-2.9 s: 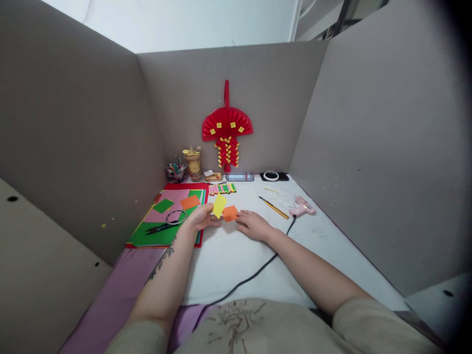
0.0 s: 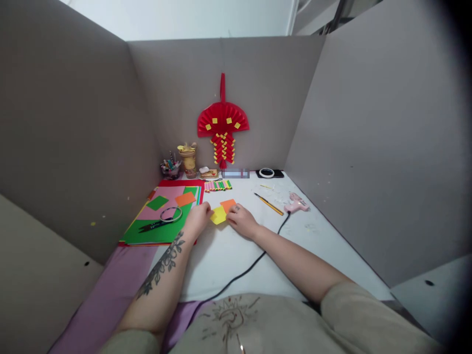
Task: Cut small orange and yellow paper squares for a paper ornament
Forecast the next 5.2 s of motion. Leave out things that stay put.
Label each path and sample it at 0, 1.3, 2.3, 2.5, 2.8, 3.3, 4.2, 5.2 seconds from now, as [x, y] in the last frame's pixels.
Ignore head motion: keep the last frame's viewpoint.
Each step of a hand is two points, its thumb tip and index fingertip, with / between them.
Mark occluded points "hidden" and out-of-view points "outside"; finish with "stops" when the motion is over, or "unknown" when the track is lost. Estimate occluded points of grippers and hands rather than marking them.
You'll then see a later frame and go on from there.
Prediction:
left hand: [214, 212]/[211, 212] [217, 220]/[214, 226] [217, 219]/[214, 224] [217, 219]/[214, 223] [215, 220]/[216, 216] [220, 221]/[224, 223] [211, 221]/[212, 224] [221, 223]/[223, 225]
right hand: [228, 218]/[227, 221] [229, 217]/[229, 219] [230, 214]/[230, 215] [230, 214]/[230, 215] [232, 215]/[232, 212] [233, 215]/[228, 214] [238, 221]/[234, 221] [231, 225]/[224, 224]

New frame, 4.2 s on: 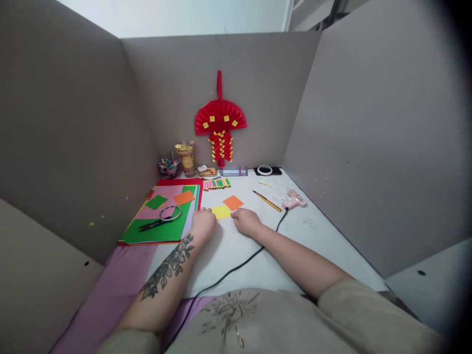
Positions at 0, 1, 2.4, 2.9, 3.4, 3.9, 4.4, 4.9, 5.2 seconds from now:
yellow craft knife: [268, 202] [268, 202] [264, 199] [257, 201] [244, 214] [244, 217] stops
left hand: [210, 219]/[212, 222] [220, 221]/[222, 223] [214, 215]/[219, 215] [218, 216]/[216, 221] [218, 216]/[218, 218] [220, 219]/[226, 220] [226, 221]/[223, 219] [222, 220]/[227, 220] [218, 220]/[221, 217]
right hand: [237, 218]/[232, 219] [230, 222]/[223, 221] [265, 200]/[266, 197] [260, 200]/[257, 196] [247, 214]/[242, 214] [242, 217]/[239, 217] stops

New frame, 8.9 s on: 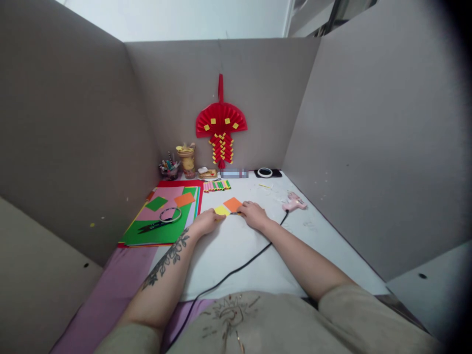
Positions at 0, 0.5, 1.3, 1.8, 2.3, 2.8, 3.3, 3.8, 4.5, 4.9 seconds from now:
yellow craft knife: [242, 213] [241, 214] [240, 216] [239, 216] [238, 217] [236, 220] [228, 227] [261, 202] [269, 207] [269, 207]
left hand: [222, 219]/[226, 217] [222, 219]/[226, 218] [221, 219]/[226, 218] [220, 220]/[225, 217] [218, 219]/[225, 217] [218, 219]/[225, 217] [215, 220]/[224, 217] [219, 220]/[217, 221] [220, 221]/[218, 222] [218, 218]/[220, 215]
right hand: [241, 213]/[238, 213] [239, 215]/[235, 214] [239, 215]/[235, 215] [238, 216]/[234, 216] [236, 217]/[233, 217] [233, 219]/[230, 218] [227, 226]/[223, 227] [262, 202]/[258, 201] [237, 212]/[235, 215] [250, 204]/[249, 207]

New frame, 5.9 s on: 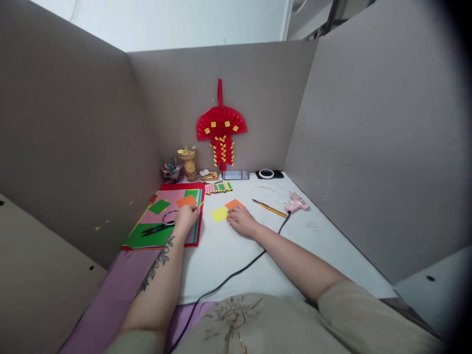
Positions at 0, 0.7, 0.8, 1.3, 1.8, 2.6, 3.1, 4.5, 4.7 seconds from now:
left hand: [198, 210]/[199, 212] [221, 223]/[222, 220] [220, 222]/[221, 220] [217, 221]/[219, 223] [218, 222]/[220, 223] [215, 221]/[214, 226] stops

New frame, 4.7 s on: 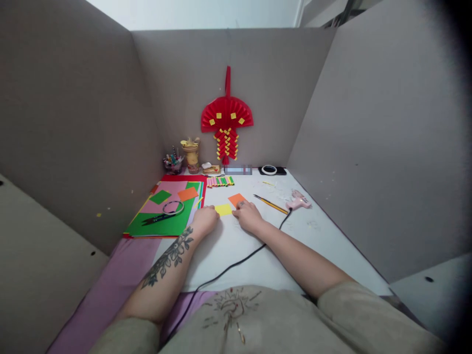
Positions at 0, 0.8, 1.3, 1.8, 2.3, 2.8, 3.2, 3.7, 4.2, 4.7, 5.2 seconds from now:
yellow craft knife: [272, 204] [272, 204] [272, 204] [272, 204] [269, 202] [252, 202] [246, 210] stops
left hand: [217, 217]/[216, 220] [215, 218]/[214, 221] [213, 217]/[215, 220] [219, 218]/[220, 220] [205, 210]/[211, 212] [219, 212]/[220, 212] [220, 214]/[228, 214] [225, 215]/[229, 214] [225, 214]/[229, 214] [224, 215]/[229, 213] [218, 216]/[221, 214]
right hand: [236, 215]/[234, 218] [231, 215]/[226, 213] [237, 216]/[234, 218] [238, 216]/[234, 217] [261, 199]/[258, 196] [253, 203]/[250, 201] [246, 210]/[242, 210] [245, 212]/[242, 213] [246, 213]/[243, 214] [245, 214]/[242, 215] [243, 211]/[240, 212]

